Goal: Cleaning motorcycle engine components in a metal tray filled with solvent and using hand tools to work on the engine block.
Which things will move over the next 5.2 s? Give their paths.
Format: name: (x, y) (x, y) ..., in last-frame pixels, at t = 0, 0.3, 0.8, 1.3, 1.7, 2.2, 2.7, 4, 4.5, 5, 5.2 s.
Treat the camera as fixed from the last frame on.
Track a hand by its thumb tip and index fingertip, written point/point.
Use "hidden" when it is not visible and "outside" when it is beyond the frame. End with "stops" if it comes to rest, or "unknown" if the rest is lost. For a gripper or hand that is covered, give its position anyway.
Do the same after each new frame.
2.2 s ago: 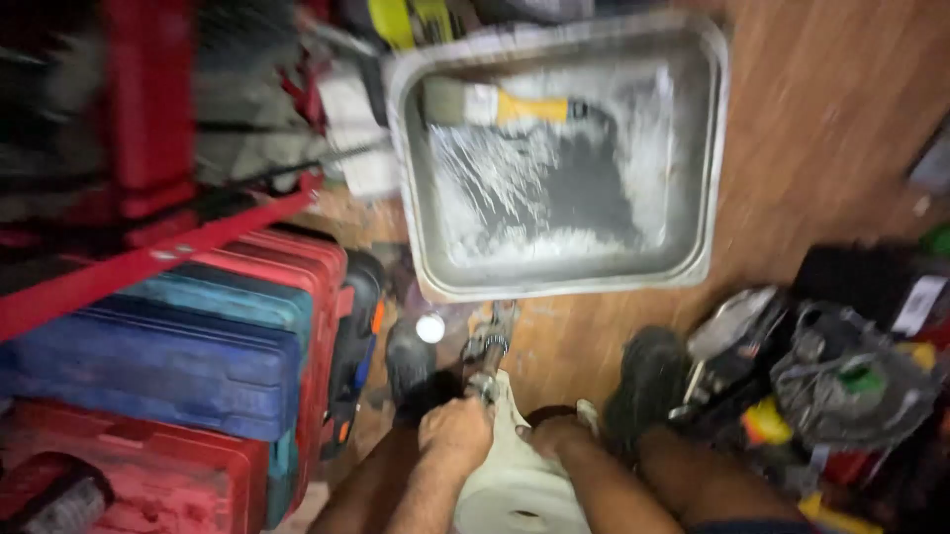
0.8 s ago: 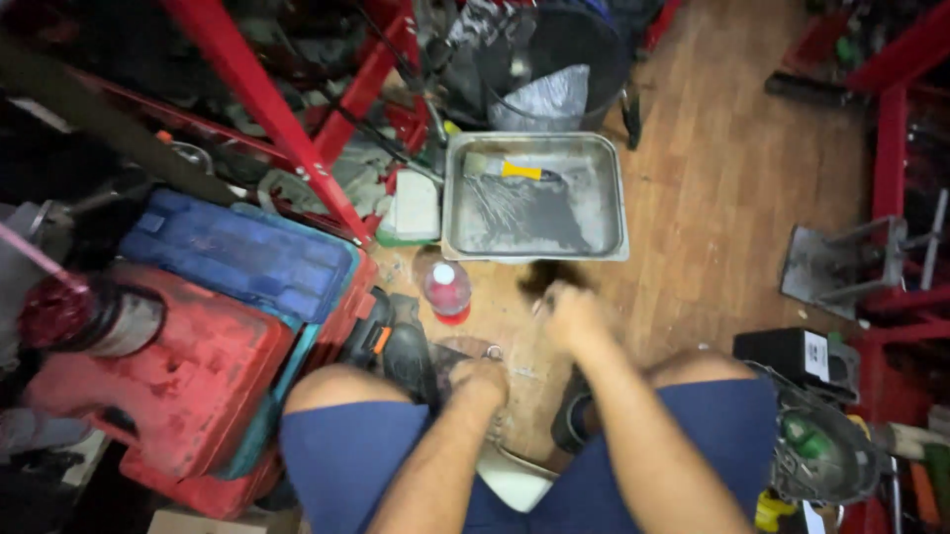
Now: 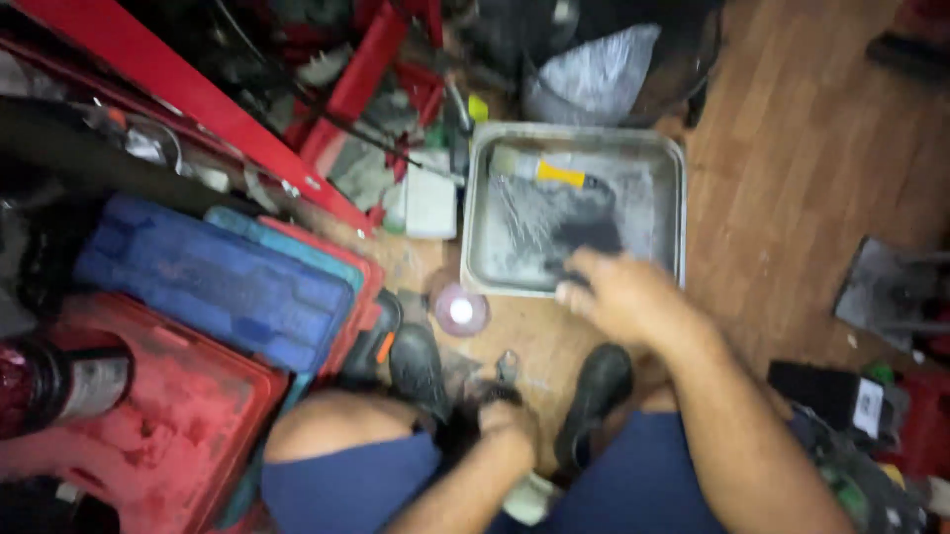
metal motorcycle steering stem: (500, 386) (506, 371) (538, 373) (555, 360) (533, 362) (531, 359) (538, 359) (595, 351) (754, 337) (782, 386) (785, 393)
notched metal ring nut: hidden hidden hidden hidden (536, 360) (538, 347) (542, 340) hidden hidden hidden (399, 252)
left hand: (530, 438)/(521, 426) (547, 404)/(535, 386) (563, 388)/(559, 377) (531, 352)/(529, 361) (524, 351)/(525, 357) (529, 346)/(529, 332) (544, 347)/(533, 330) unknown
right hand: (561, 294)/(570, 267) (545, 369)/(550, 339) (564, 377)/(567, 346) (586, 368)/(584, 344) (537, 386)/(539, 341) (528, 366)/(536, 324) (530, 357)/(551, 312) (610, 362)/(618, 342) (795, 329)/(806, 337) (852, 448)/(823, 455) (844, 474)/(828, 487)

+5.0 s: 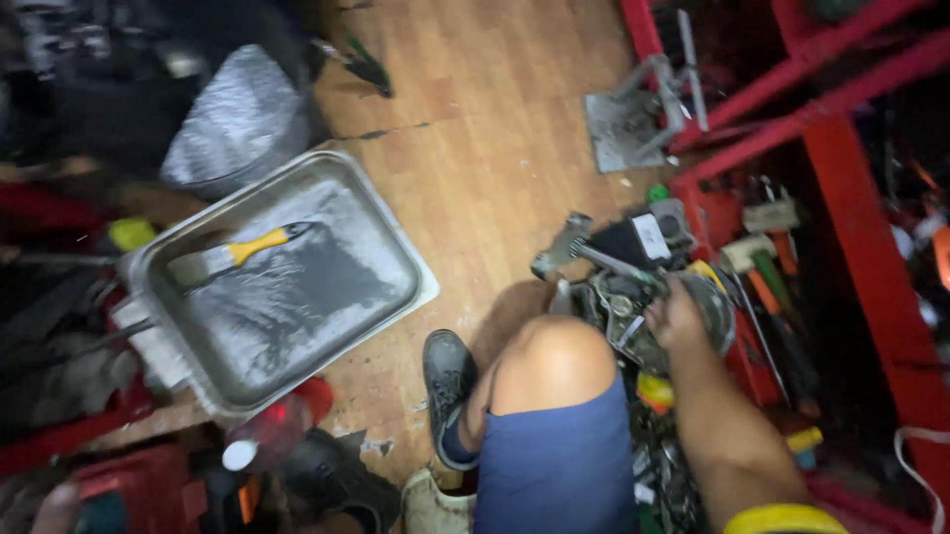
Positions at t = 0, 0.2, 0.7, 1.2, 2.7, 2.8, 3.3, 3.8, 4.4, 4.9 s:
clear plastic bottle of red solvent: (278, 427) (278, 427) (278, 427) hidden (280, 449) (291, 452) (322, 421) (370, 360) (407, 295) (420, 267)
white bottle cap: (239, 455) (239, 455) (239, 455) hidden hidden (244, 494) (255, 440) (253, 380) (286, 302) hidden
metal motorcycle steering stem: (601, 260) (607, 263) (584, 275) stops
notched metal ring nut: hidden (53, 485) (187, 427) (300, 336) (289, 325) stops
left hand: (119, 437)/(51, 452) (104, 457)/(36, 474) (205, 459)/(160, 403) (313, 350)/(290, 317) (255, 487)/(247, 445) (235, 530)/(232, 472) (253, 470)/(245, 423) (269, 396)/(255, 344) (297, 309)/(299, 301) (312, 291)/(315, 283)
right hand: (668, 274)/(658, 291) (678, 295)/(674, 314) (509, 263)/(504, 250) (305, 335)/(306, 331) (315, 489)/(264, 406) (331, 495)/(253, 411) (334, 467)/(295, 364) (350, 417)/(313, 312) (385, 354)/(336, 260) (392, 313)/(343, 250)

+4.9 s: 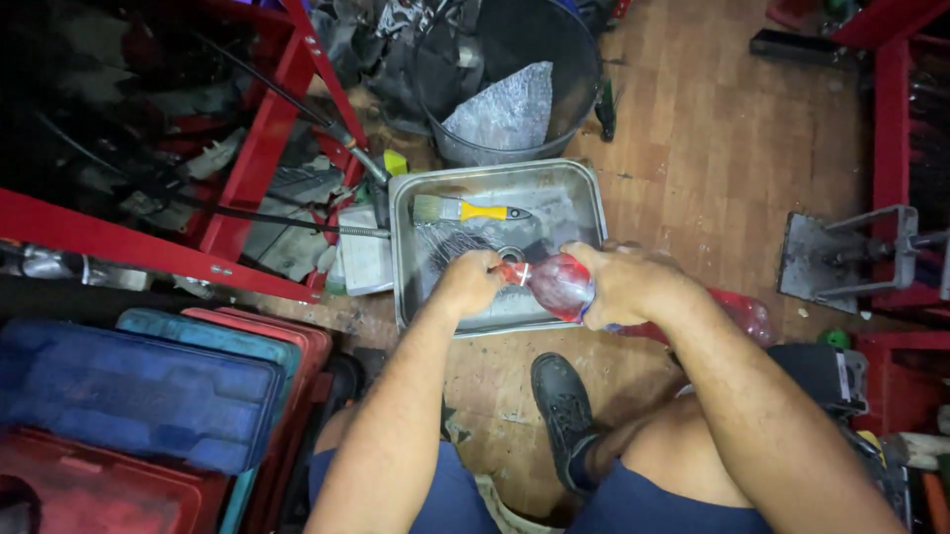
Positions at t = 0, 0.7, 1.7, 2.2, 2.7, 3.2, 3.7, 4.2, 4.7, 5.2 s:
clear plastic bottle of red solvent: (616, 297) (611, 296) (596, 289) (695, 220) (626, 194) (609, 213) stops
white bottle cap: hidden hidden (486, 259) (463, 242) (453, 239) (483, 222) (622, 194) (617, 194) (620, 193) (613, 201)
left hand: (508, 273)/(507, 268) (508, 274)/(506, 280) (496, 276)/(503, 263) (471, 258)/(478, 232) (463, 252)/(449, 229) (488, 232)/(490, 212) (620, 203)/(625, 188) (617, 208)/(607, 191) (618, 209)/(608, 190) (605, 208)/(600, 199)
right hand: (589, 323)/(562, 252) (584, 323)/(558, 250) (582, 318)/(566, 238) (671, 223)/(741, 169) (590, 211)/(648, 179) (592, 236)/(623, 186) (601, 224)/(614, 191) (613, 211)/(620, 191) (612, 216)/(619, 192) (603, 222)/(617, 200)

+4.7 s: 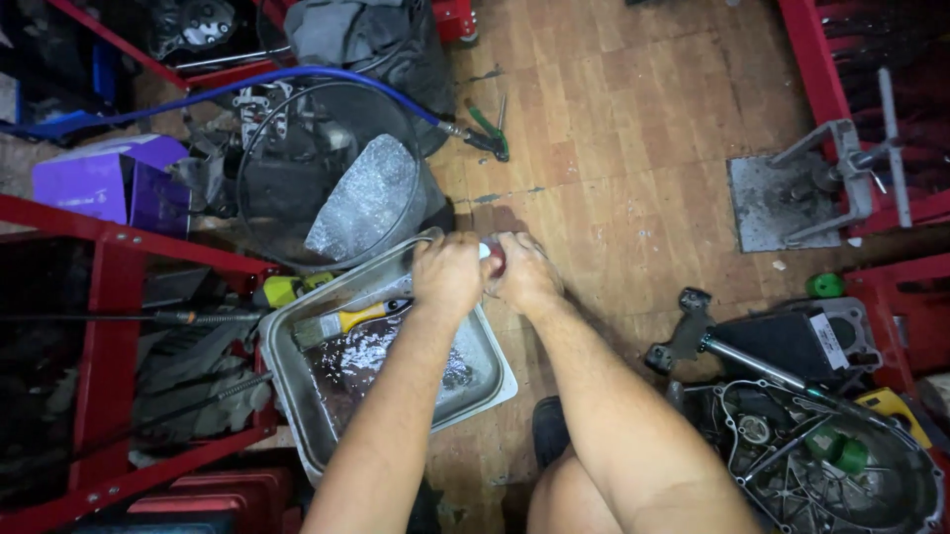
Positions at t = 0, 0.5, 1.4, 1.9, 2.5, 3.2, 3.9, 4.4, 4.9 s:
yellow-handled paintbrush: (349, 319) (349, 319) (349, 319) (349, 319) (349, 319) (340, 326) (343, 355) (373, 353) (354, 373)
notched metal ring nut: (457, 372) (457, 372) (457, 372) (457, 372) (458, 360) (460, 346) (451, 336) (428, 359) (440, 367)
left hand: (492, 265)/(473, 251) (485, 263)/(479, 255) (488, 254)/(487, 249) (484, 253)/(487, 260) (451, 303)/(449, 258) (381, 419)/(365, 384) (362, 391)/(362, 384) (335, 390)/(332, 363) (354, 386)/(340, 358)
right hand: (490, 274)/(494, 242) (487, 280)/(497, 248) (493, 279)/(499, 250) (496, 274)/(498, 252) (487, 282)/(497, 246) (380, 347)/(380, 322) (347, 374)/(347, 346) (375, 362)/(357, 347) (336, 391)/(328, 376)

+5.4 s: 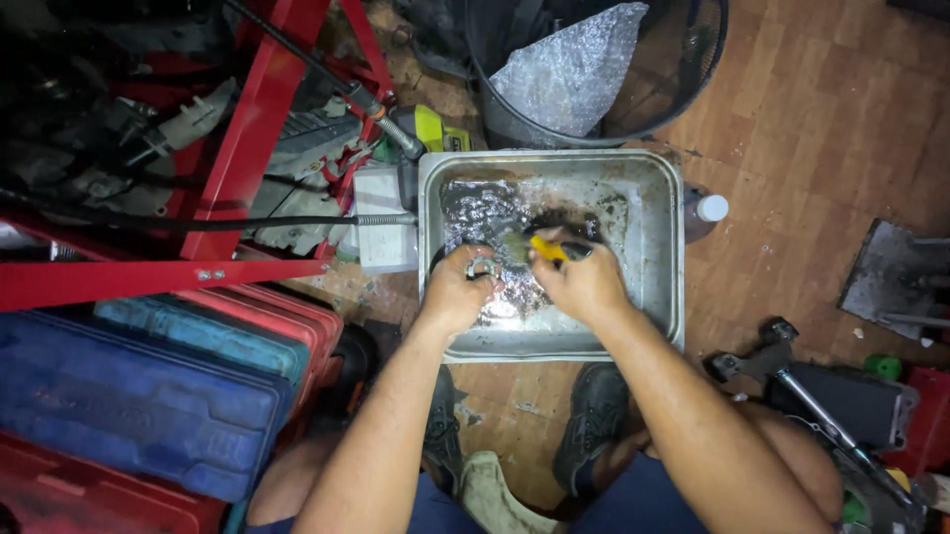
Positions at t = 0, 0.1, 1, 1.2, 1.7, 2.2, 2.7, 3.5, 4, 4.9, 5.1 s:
yellow-handled paintbrush: (545, 248) (542, 251) (541, 261) (539, 258) (525, 260) (528, 256) (522, 259) (541, 251) (556, 245) (543, 249) (506, 270)
notched metal ring nut: (479, 268) (481, 268) (486, 269) (486, 269) (485, 262) (481, 259) (489, 260) (486, 260) (481, 262) (463, 256) (466, 255)
left hand: (491, 280)/(487, 253) (495, 284)/(486, 254) (502, 281)/(494, 256) (506, 290)/(497, 250) (503, 285)/(499, 244) (492, 284)/(490, 241) (492, 280)/(501, 240) (508, 284)/(500, 246) (498, 261)/(498, 259) (480, 251)/(474, 242) (506, 267)/(479, 244)
right hand: (535, 258)/(541, 247) (526, 265)/(530, 253) (522, 270)/(523, 251) (527, 264)/(527, 247) (519, 281)/(520, 262) (527, 274)/(529, 258) (524, 272)/(522, 256) (528, 257)/(531, 240) (538, 259)/(539, 240) (539, 268)/(540, 250) (505, 276)/(508, 265)

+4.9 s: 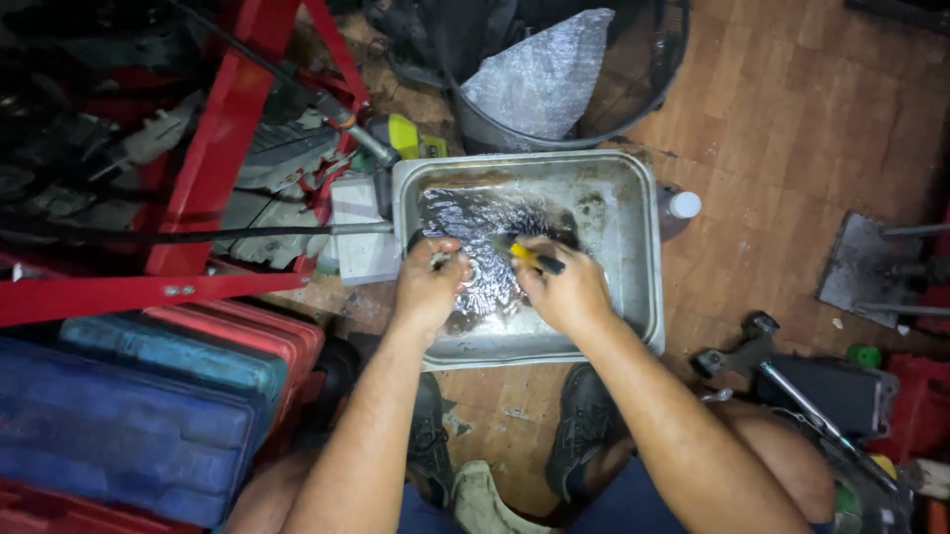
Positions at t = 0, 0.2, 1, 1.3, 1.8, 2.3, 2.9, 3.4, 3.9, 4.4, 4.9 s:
yellow-handled paintbrush: (524, 254) (500, 275) (522, 266) (533, 248) (513, 274) (518, 258) (513, 269) (521, 253) (503, 300) (516, 266) (532, 248)
notched metal ring nut: (444, 263) (448, 261) (465, 257) (466, 262) (474, 265) (473, 266) (469, 265) (465, 264) (464, 256) (463, 262) (466, 265)
left hand: (460, 257)/(455, 249) (488, 273)/(461, 251) (473, 271)/(485, 237) (484, 273)/(481, 230) (499, 289)/(489, 249) (501, 285)/(481, 246) (449, 239)/(469, 236) (446, 245)/(467, 242) (446, 235)/(463, 229) (448, 240)/(466, 234) (459, 251)/(471, 244)
right hand: (520, 272)/(520, 254) (484, 280)/(487, 269) (505, 268)/(508, 250) (522, 257)/(521, 236) (500, 280)/(491, 261) (500, 262)/(498, 244) (496, 280)/(489, 263) (513, 263)/(512, 244) (487, 305)/(480, 290) (500, 274)/(493, 253) (519, 255)/(522, 234)

